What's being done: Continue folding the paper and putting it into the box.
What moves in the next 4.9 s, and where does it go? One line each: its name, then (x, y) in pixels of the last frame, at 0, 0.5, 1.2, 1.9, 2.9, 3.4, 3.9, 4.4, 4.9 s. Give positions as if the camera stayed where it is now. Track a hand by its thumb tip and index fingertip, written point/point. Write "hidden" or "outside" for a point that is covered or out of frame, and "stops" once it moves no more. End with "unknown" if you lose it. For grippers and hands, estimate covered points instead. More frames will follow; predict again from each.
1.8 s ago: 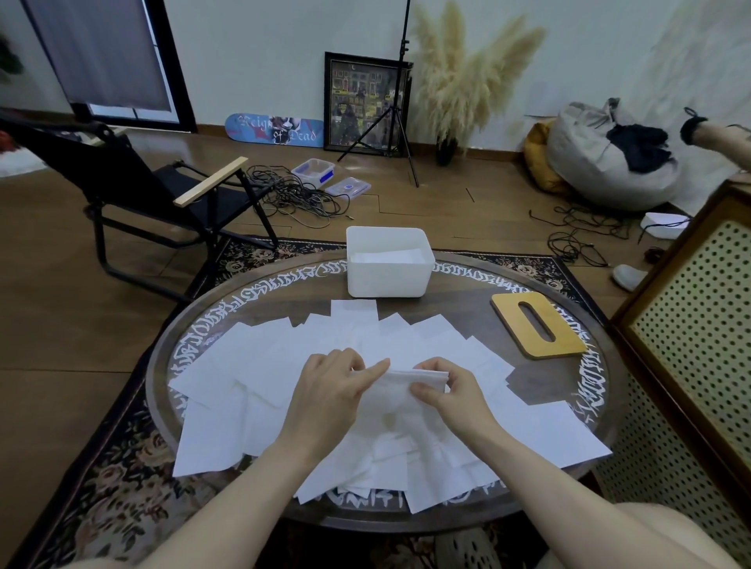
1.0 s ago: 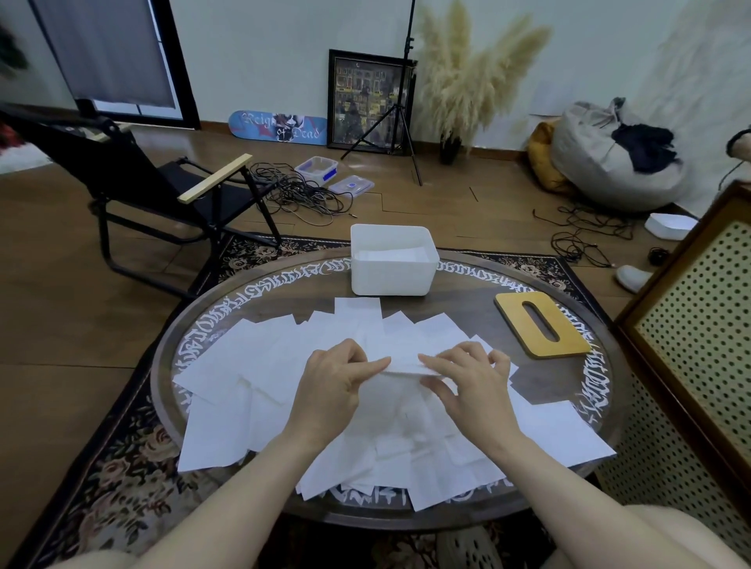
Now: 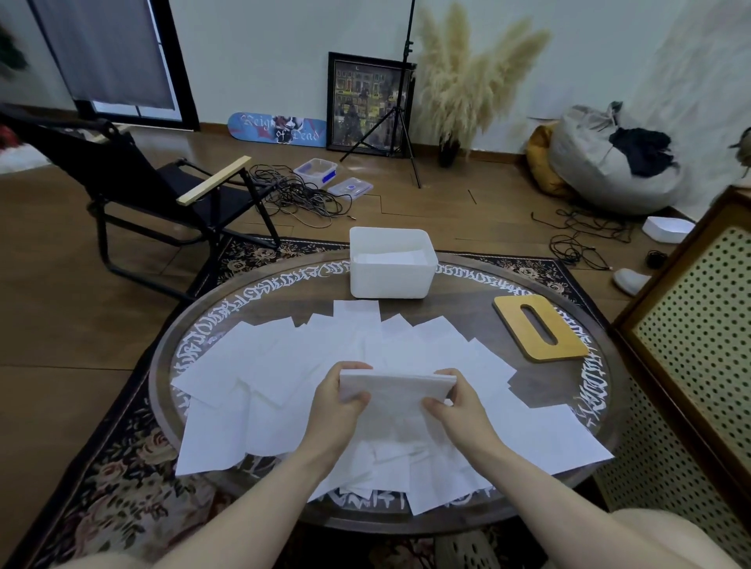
folded white tissue stack: (397, 388) (391, 370) (393, 249) (397, 250) (395, 258) (394, 251) (390, 258) stops
left hand: (362, 396)/(371, 372) (360, 372)/(351, 351) (350, 252)/(354, 233) (364, 239)/(369, 234) (371, 242)/(374, 236) (373, 251)/(376, 236) (341, 316)/(346, 292) (342, 410)/(347, 371) (358, 413)/(366, 377)
right hand: (428, 401)/(428, 388) (422, 378)/(422, 377) (429, 263)/(425, 245) (430, 243)/(428, 238) (418, 250)/(415, 242) (413, 251)/(411, 237) (411, 323)/(407, 294) (403, 445)/(405, 383) (416, 416)/(417, 380)

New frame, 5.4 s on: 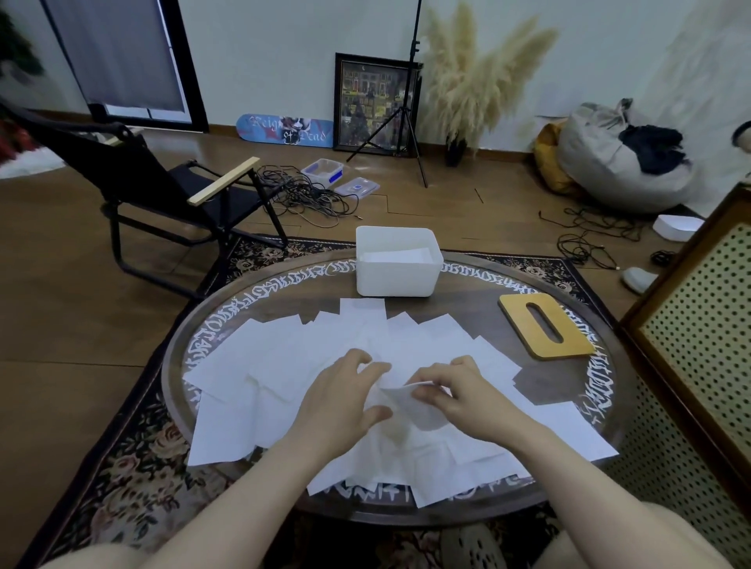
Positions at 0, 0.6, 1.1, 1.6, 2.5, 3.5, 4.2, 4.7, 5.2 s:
white tissue sheet: (410, 399) (375, 379) (344, 374) (331, 384) (339, 378) (349, 381) (347, 378) (345, 379) hidden
white tissue sheet: hidden hidden hidden (409, 380) (419, 367) (430, 395) (386, 382) stops
left hand: (394, 401)/(392, 356) (366, 377)/(348, 396) (331, 379)/(338, 382) (311, 381)/(323, 375) (319, 384)/(333, 381) (327, 382)/(340, 372) (352, 380)/(370, 368) (351, 374)/(371, 363) (373, 384)/(372, 368)
right hand: (415, 385)/(399, 396) (391, 380)/(391, 376) (424, 386)/(417, 387) (431, 412)/(428, 379) (448, 354)/(446, 365) (455, 387)/(457, 402) (406, 369)/(417, 378) (400, 372)/(408, 365) (406, 384)/(421, 385)

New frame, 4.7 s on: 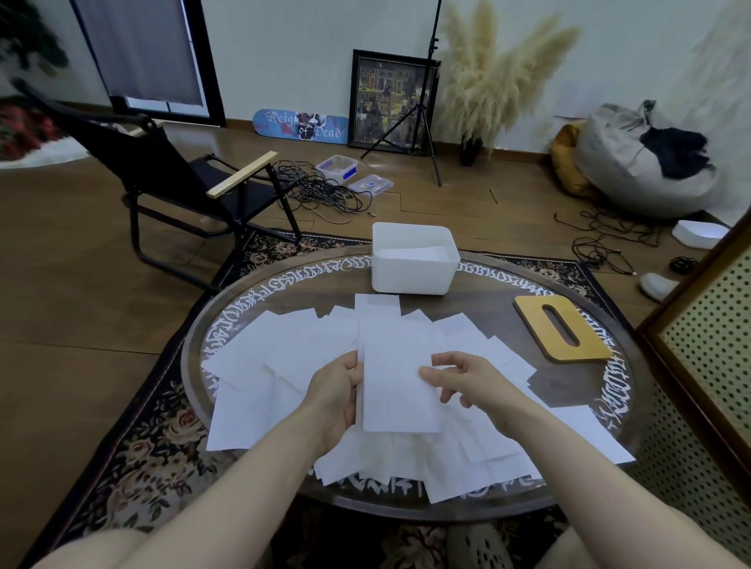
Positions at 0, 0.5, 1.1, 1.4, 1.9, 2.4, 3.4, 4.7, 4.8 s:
white tissue sheet: (400, 377) (403, 382) (343, 374) (341, 377) (350, 374) (360, 372) (361, 371) stops
white tissue sheet: hidden hidden (437, 380) (437, 380) (436, 366) (463, 353) (458, 361) (445, 354) (442, 344)
left hand: (368, 368)/(388, 358) (389, 379)/(389, 364) (327, 372)/(331, 358) (325, 375)/(329, 361) (331, 371)/(338, 360) (340, 374)/(348, 361) (344, 371)/(350, 357) (346, 372)/(355, 362) (347, 374)/(357, 365)
right hand: (417, 368)/(425, 362) (422, 380)/(438, 382) (463, 398)/(463, 386) (452, 397)/(466, 379) (465, 369)/(465, 375) (506, 344)/(503, 352) (477, 356)/(474, 361) (461, 365)/(462, 361) (457, 356)/(460, 350)

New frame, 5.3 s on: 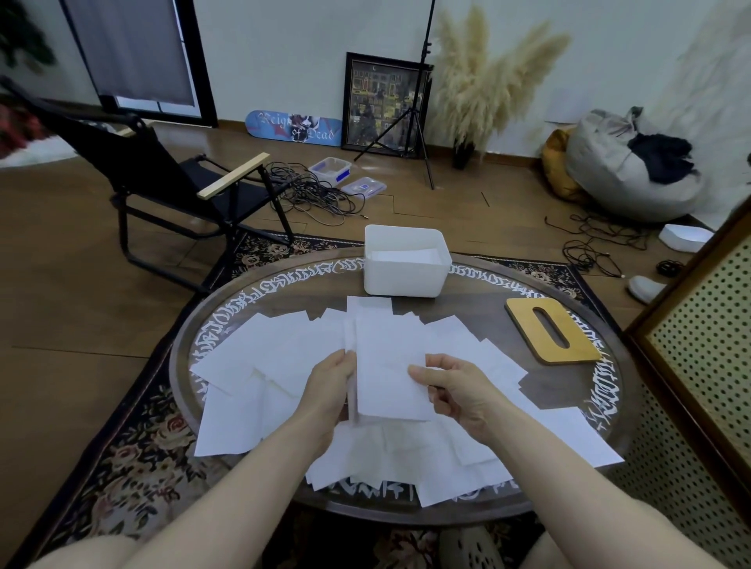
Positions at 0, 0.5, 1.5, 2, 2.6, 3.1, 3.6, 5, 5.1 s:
white tissue sheet: (392, 367) (392, 374) (402, 387) (399, 387) (393, 385) (404, 314) (413, 245) (410, 254) (410, 253)
left hand: (357, 350)/(374, 353) (367, 374)/(381, 362) (380, 397)/(380, 366) (379, 396)/(380, 367) (366, 390)/(367, 377) (373, 318)/(369, 310) (376, 249)/(376, 241) (375, 239)/(374, 238) (375, 237)/(374, 234)
right hand: (406, 374)/(413, 367) (412, 370)/(435, 316) (419, 397)/(426, 383) (417, 396)/(425, 385) (422, 400)/(420, 386) (435, 321)/(440, 321) (448, 252)/(449, 253) (439, 240)/(440, 236) (439, 237)/(440, 233)

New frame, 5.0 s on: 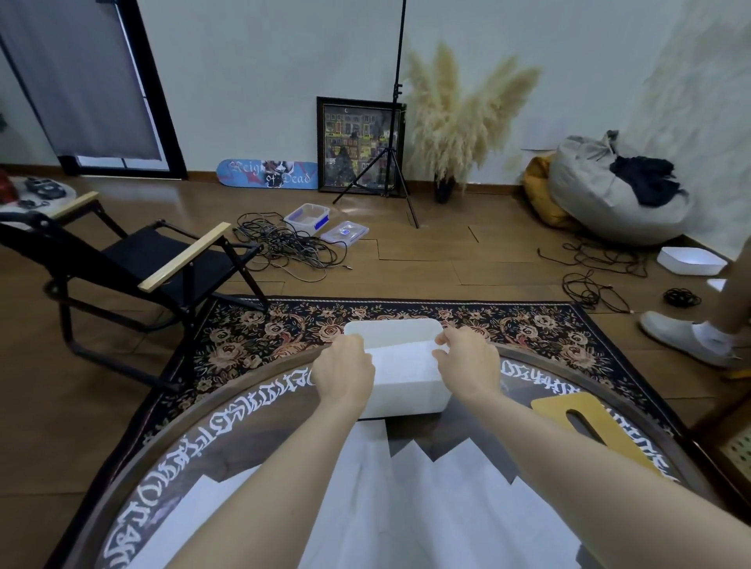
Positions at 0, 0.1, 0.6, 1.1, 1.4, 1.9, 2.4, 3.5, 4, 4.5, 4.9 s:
left hand: (357, 350)/(356, 345) (357, 349)/(356, 341) (355, 419)/(361, 400) (305, 538)/(312, 486) outside/(309, 563) outside outside outside outside outside outside
right hand: (441, 344)/(441, 334) (440, 342)/(440, 332) (437, 406)/(431, 378) (434, 514)/(420, 470) outside/(422, 541) outside outside outside outside outside outside

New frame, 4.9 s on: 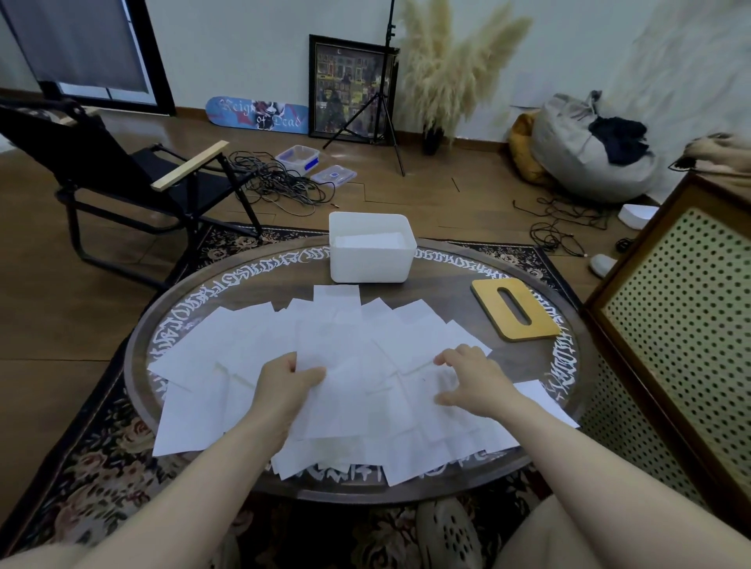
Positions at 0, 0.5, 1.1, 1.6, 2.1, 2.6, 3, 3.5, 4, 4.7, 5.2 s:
white tissue sheet: (428, 399) (428, 399) (414, 368) (392, 363) (374, 371) (369, 370) (360, 371) (352, 375) (343, 365) stops
left hand: (322, 368)/(327, 364) (313, 368)/(321, 363) (315, 366)/(316, 358) (303, 368)/(312, 365) (321, 369)/(340, 365) (329, 360)/(346, 359) (331, 349)/(344, 352) (335, 364)/(334, 348) (329, 373)/(330, 355) (334, 370)/(338, 357) (335, 372)/(338, 355)
right hand: (431, 393)/(434, 358) (405, 365)/(413, 331) (430, 339)/(425, 358) (404, 353)/(402, 364) (390, 348)/(394, 355) (387, 356)/(392, 361) (383, 357)/(388, 362) (359, 376)/(357, 373) (401, 374)/(402, 364) (466, 378)/(441, 345) (461, 356)/(443, 350)

